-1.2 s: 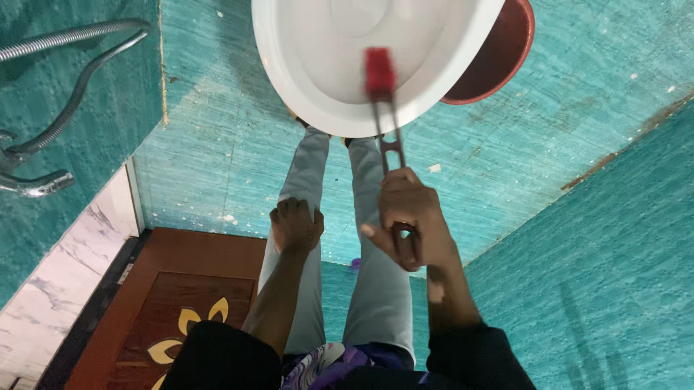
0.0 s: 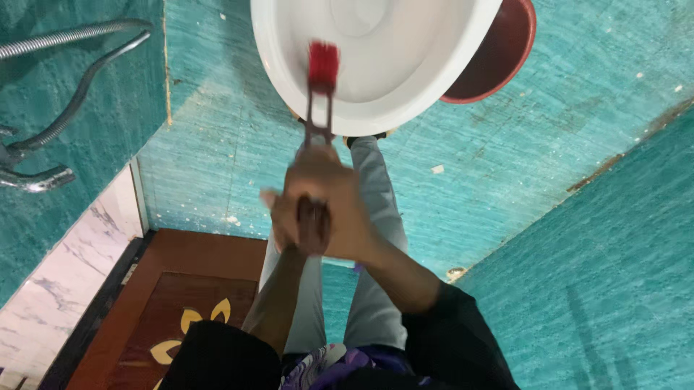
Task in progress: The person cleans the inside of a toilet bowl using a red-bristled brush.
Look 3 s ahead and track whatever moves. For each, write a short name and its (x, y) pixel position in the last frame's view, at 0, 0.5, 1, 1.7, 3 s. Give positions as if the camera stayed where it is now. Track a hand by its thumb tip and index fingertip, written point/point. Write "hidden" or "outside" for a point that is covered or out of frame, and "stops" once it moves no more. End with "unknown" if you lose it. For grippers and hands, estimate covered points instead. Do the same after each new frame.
red-bristled toilet brush with brown handle: (318, 135) (351, 108) (316, 127) (386, 94) (382, 92)
left hand: (318, 212)/(300, 203) (317, 208)/(302, 209) (271, 203)/(283, 192) (316, 207)/(302, 209) (317, 205)/(303, 207)
right hand: (275, 211)/(306, 219) (335, 161)/(346, 177) (271, 215)/(295, 214) (376, 192)/(378, 179) (353, 191)/(355, 178)

